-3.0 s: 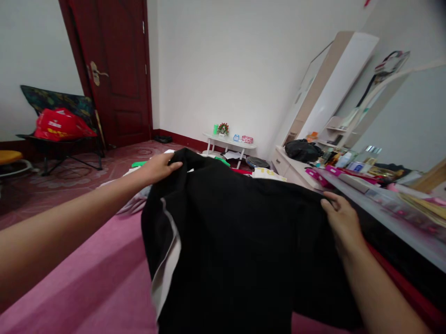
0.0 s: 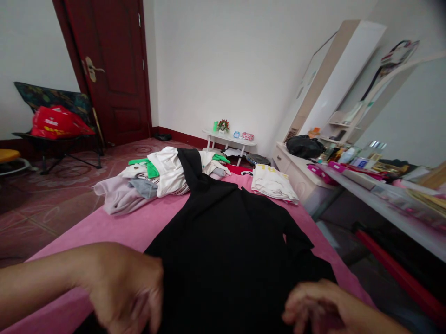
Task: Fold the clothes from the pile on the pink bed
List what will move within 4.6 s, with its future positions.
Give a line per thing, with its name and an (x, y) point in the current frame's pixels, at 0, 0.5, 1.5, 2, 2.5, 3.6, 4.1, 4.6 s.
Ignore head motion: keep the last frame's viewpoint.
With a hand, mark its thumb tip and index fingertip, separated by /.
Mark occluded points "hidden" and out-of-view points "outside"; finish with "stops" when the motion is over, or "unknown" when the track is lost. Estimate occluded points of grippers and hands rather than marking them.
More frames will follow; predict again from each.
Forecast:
black long-sleeved sweatshirt: (230, 250) (239, 241) (236, 237) (229, 233) (230, 233) (234, 232) (235, 233) (237, 229)
left hand: outside/(156, 329) (226, 204)/(225, 193) (227, 204)/(225, 195) (213, 186)/(217, 179) (217, 187)/(216, 182) (229, 196)/(230, 190) (229, 197)/(224, 189) (230, 197)/(224, 188)

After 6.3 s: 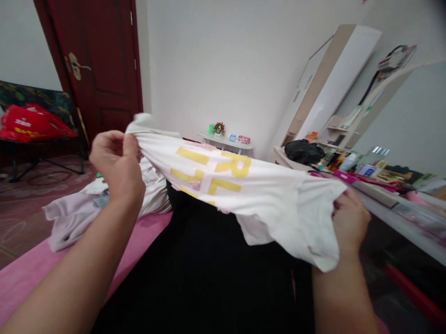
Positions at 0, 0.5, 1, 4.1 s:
white T-shirt with yellow letters: (240, 190) (249, 227) (240, 215) (160, 174)
magenta garment with black buttons: hidden (266, 183) (266, 183) (193, 266)
left hand: (164, 150)/(165, 149) (217, 190)/(218, 168) (232, 221)/(238, 213) (197, 234)/(205, 214)

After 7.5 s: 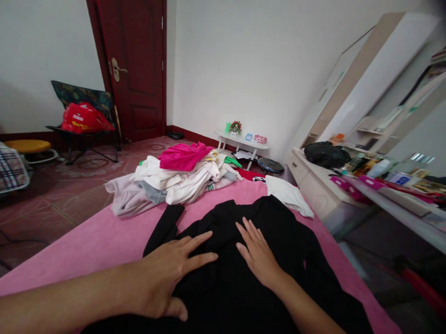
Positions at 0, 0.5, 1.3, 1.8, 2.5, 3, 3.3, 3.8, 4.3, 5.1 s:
black long-sleeved sweatshirt: (240, 274) (236, 259) (241, 252) (240, 253) (238, 261) (241, 272) (240, 275) (238, 280) (242, 257) (246, 244)
left hand: (186, 302)/(214, 254) (189, 178)/(197, 169) (222, 196)/(223, 193) (222, 199)/(220, 198) (226, 198)/(223, 200) (212, 228)/(213, 221) (205, 225)/(208, 221) (204, 236)/(217, 220) (202, 181)/(203, 180) (228, 182)/(239, 177)

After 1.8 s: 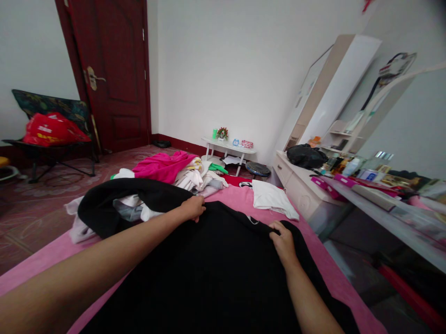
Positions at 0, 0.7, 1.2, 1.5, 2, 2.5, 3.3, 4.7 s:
black long-sleeved sweatshirt: (223, 269) (219, 280) (223, 292) (223, 295) (221, 301) (222, 275) (230, 258) (241, 294)
left hand: (205, 209)/(204, 207) (208, 208)/(205, 210) (191, 244)/(192, 235) (185, 241)/(188, 236) (183, 254)/(198, 234) (179, 192)/(181, 191) (211, 190)/(222, 184) unknown
right hand: (273, 234)/(271, 232) (301, 248)/(294, 244) (295, 243)/(290, 231) (291, 240)/(288, 229) (291, 241)/(287, 230) (295, 225)/(298, 227) (272, 224)/(274, 210) outside/(348, 324)

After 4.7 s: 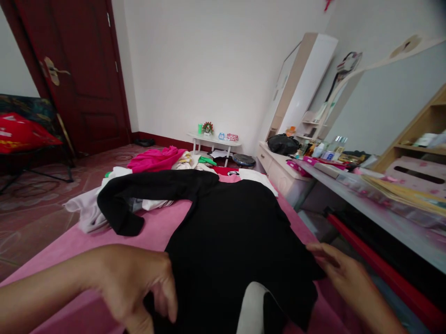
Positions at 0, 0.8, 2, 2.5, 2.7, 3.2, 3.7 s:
black long-sleeved sweatshirt: (233, 241) (226, 227) (234, 242) (230, 236) (243, 231) (251, 226) (246, 218)
left hand: outside/(181, 319) (129, 190)/(120, 179) (168, 254)/(167, 234) (182, 266)/(173, 271) (209, 267)/(201, 266) (234, 274)/(239, 274) (232, 216)/(226, 204)
right hand: (315, 261)/(304, 250) (205, 209)/(206, 199) (228, 200)/(230, 199) unknown

